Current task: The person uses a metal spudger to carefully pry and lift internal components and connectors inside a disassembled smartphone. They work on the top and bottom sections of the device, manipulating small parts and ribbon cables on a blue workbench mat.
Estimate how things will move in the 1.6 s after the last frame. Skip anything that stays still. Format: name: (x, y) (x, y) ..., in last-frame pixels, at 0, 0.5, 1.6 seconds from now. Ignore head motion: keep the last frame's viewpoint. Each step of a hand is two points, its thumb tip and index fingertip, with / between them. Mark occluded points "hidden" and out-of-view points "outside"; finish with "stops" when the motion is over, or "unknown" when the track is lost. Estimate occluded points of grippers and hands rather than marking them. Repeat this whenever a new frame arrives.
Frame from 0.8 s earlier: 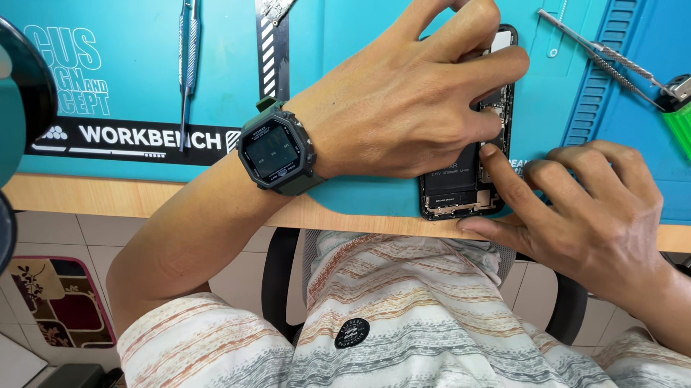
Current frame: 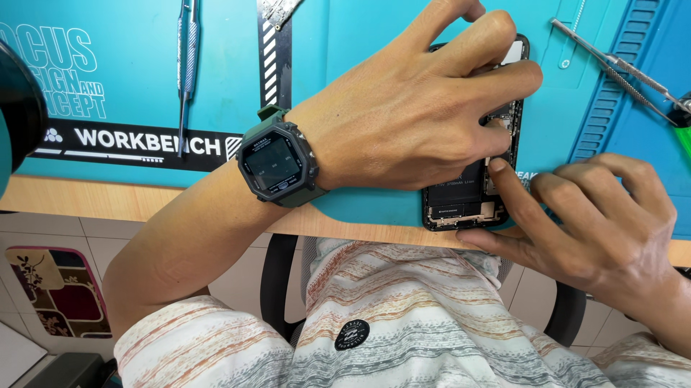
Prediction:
left hand: (502, 112)/(455, 136) (496, 115)/(454, 137) (494, 125)/(449, 136)
right hand: (454, 233)/(501, 175) (453, 232)/(497, 166) (483, 237)/(498, 153)

